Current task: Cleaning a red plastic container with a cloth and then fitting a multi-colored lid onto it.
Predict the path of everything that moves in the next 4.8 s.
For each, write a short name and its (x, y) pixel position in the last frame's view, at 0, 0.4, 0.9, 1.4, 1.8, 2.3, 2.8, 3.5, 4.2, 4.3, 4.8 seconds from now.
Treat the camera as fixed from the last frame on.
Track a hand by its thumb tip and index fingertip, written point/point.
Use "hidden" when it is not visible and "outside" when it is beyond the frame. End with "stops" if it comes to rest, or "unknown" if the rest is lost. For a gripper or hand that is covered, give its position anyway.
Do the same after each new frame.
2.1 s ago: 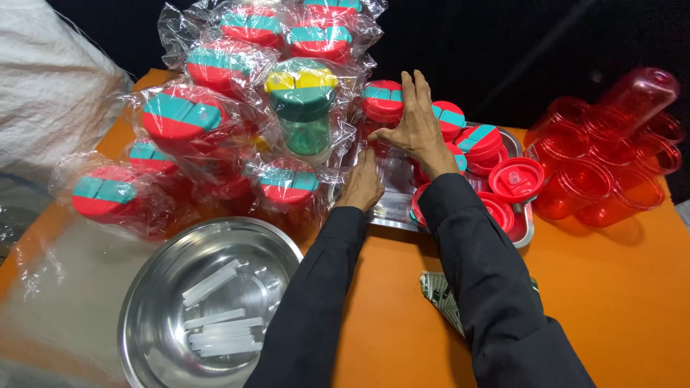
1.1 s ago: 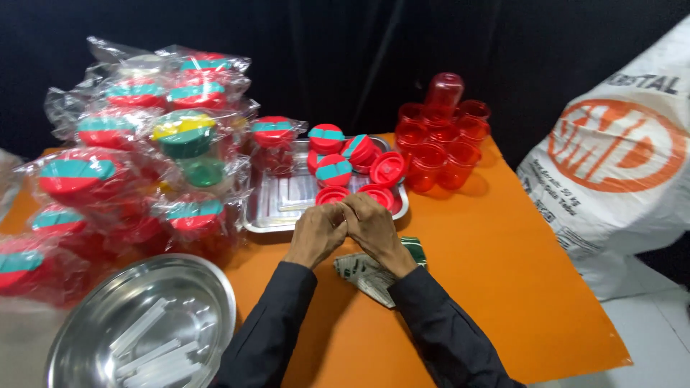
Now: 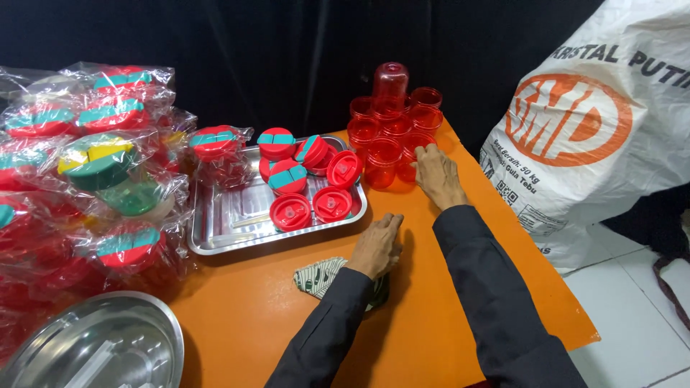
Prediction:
red translucent plastic cup: (415, 155) (425, 178) (338, 259) (253, 267) (229, 268) (242, 267) (243, 284) (257, 282) (255, 286) (257, 285) (235, 292)
green and white patterned cloth: (332, 280) (332, 280) (332, 280) (332, 280) (372, 267) (293, 271) (233, 262) (242, 254) (256, 263) (261, 261) (233, 279)
left hand: (397, 255)/(400, 219) (405, 255)/(400, 221) (343, 277)/(331, 241) (220, 276)/(249, 258) (187, 275)/(237, 257) (216, 277)/(236, 257) (231, 269)/(239, 256) (246, 272)/(246, 257) (251, 279)/(250, 254) (248, 275)/(244, 257) (208, 270)/(248, 256)
right hand: (413, 164)/(419, 158) (422, 179)/(430, 176) (351, 260)/(360, 245) (302, 288)/(329, 272) (344, 282)/(374, 254) (309, 286)/(293, 272) (233, 304)/(213, 273) (240, 286)/(224, 259) (251, 267)/(245, 258) (260, 267)/(259, 261) (237, 298)/(233, 264)

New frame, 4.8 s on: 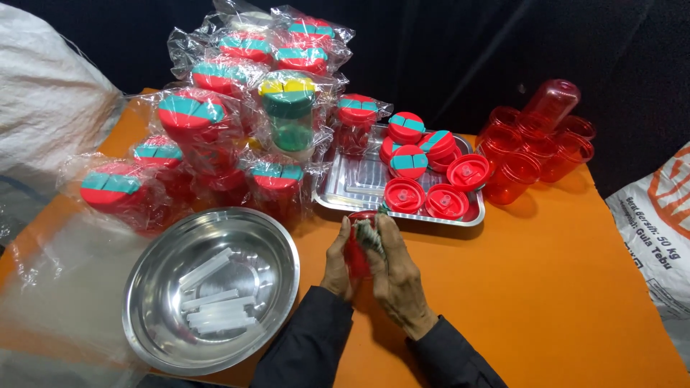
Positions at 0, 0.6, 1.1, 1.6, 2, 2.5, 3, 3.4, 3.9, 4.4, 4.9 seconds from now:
red translucent plastic cup: (359, 247) (374, 267) (373, 266) (378, 273) (360, 267) (367, 262) (358, 249) (365, 273) (355, 251) (363, 254) (376, 268)
green and white patterned cloth: (371, 234) (395, 222) (399, 219) (394, 219) (383, 236) (402, 222) (391, 227) (376, 232) (356, 248) (387, 235) (400, 226)
left hand: (345, 218)/(376, 220) (372, 235)/(387, 238) (373, 232)/(388, 236) (383, 251)/(393, 251) (365, 228)/(376, 232) (367, 237)/(378, 231) (347, 220)/(366, 216) (368, 240)/(391, 221) (360, 231)/(376, 220) (356, 228)/(367, 226) (378, 251)/(387, 238)
right hand: (372, 252)/(381, 220) (398, 237)/(385, 222) (414, 239)/(392, 242) (412, 235)/(391, 236) (386, 253)/(385, 226) (405, 235)/(395, 262) (391, 243)/(380, 228) (384, 253)/(396, 219) (358, 268)/(354, 242) (390, 248)/(389, 228) (414, 229)/(388, 223)

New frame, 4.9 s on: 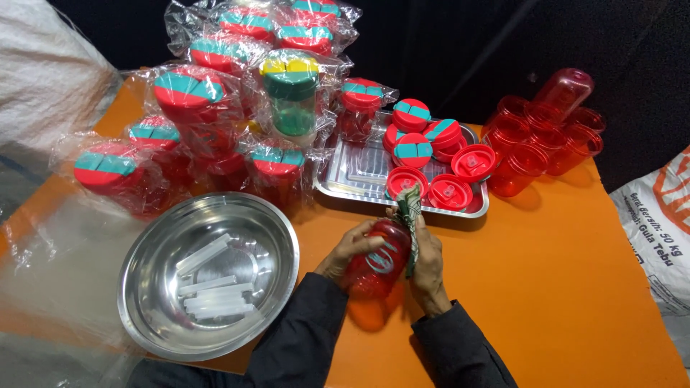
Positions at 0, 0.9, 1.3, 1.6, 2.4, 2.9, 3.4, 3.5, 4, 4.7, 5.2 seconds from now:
red translucent plastic cup: (378, 259) (376, 244) (345, 218) (338, 210) (351, 215) (356, 213) (363, 223) (362, 224) (360, 234) (362, 239) (362, 240)
green and white patterned cloth: (409, 216) (405, 220) (375, 254) (397, 237) (375, 220) (375, 221) (364, 239) (365, 232) (360, 235) stops
left hand: (382, 241)/(391, 227) (374, 236)/(376, 200) (328, 204)/(342, 199) (313, 197)/(315, 191) (338, 204)/(341, 196) (340, 208)/(336, 195) (344, 210)/(348, 201) (341, 209)/(351, 204) (330, 210)/(355, 213) (336, 209)/(357, 212) (345, 208)/(347, 211)
right hand: (419, 219)/(392, 213) (406, 225)/(383, 217) (375, 241)/(365, 252) (392, 234)/(397, 223) (383, 236)/(377, 215) (362, 255)/(361, 224) (349, 270)/(342, 255) (331, 287)/(337, 230) (345, 286)/(331, 242) (342, 275)/(338, 232) (335, 279)/(341, 236)

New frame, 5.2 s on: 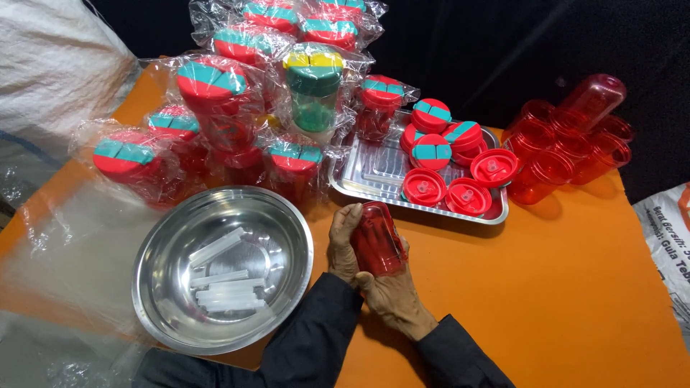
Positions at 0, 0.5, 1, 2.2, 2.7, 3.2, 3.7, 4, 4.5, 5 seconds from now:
green and white patterned cloth: (376, 237) (378, 240) (381, 241) (377, 241) (383, 240) (381, 231) (374, 238) (386, 238) (380, 254) (381, 242)
right hand: (348, 276)/(355, 234) (356, 277)/(351, 232) (351, 280)/(356, 232) (391, 271)/(344, 249) (353, 276)/(352, 231) (353, 284)/(356, 231) (359, 269)/(358, 254) (354, 282)/(362, 233) (445, 239)/(360, 234) (357, 277)/(357, 231)

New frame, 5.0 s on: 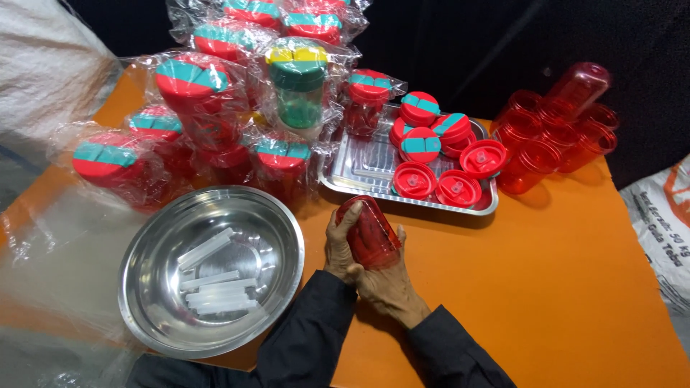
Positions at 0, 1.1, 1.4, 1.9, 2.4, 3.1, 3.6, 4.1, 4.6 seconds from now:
red translucent plastic cup: (369, 232) (377, 234) (360, 226) (372, 220) (400, 233) (431, 242) (448, 237) (483, 236) (548, 241)
green and white patterned cloth: (369, 234) (389, 263) (403, 263) (402, 253) (417, 263) stops
left hand: (357, 205)/(359, 206) (359, 202)/(360, 212) (328, 194)/(344, 199) (339, 195)/(357, 191) (372, 200)/(391, 202) (399, 204)/(431, 225) (408, 230)/(416, 241) (417, 246)/(415, 240) (418, 249)/(417, 239)
right hand: (348, 270)/(347, 225) (378, 268)/(386, 266) (407, 254)/(400, 252) (385, 253)/(400, 234) (382, 258)/(434, 211) (392, 265)/(440, 217) (419, 251)/(464, 221) (458, 244)/(500, 231) (519, 235)/(567, 233)

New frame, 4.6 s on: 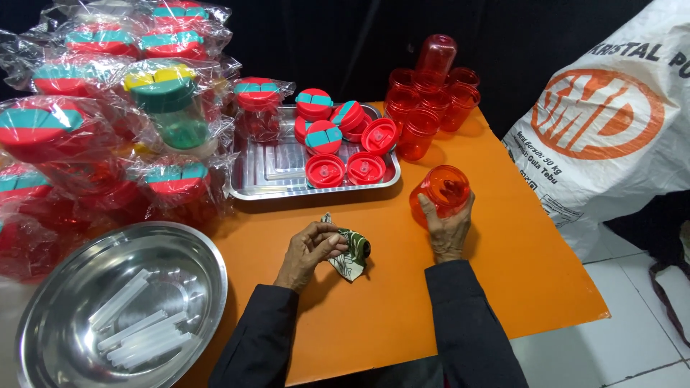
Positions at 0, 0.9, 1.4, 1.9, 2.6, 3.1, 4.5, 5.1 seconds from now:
green and white patterned cloth: (348, 250) (348, 250) (348, 250) (348, 250) (347, 245) (348, 250) (314, 222) (321, 224)
left hand: (338, 235)/(338, 227) (356, 243)/(357, 232) unknown
right hand: (421, 197)/(457, 184) (427, 186)/(462, 174) (423, 187)/(461, 175) (420, 185)/(460, 174) (411, 195)/(457, 179) (410, 229)/(445, 217) (318, 234)/(317, 219) (323, 192)/(330, 180)

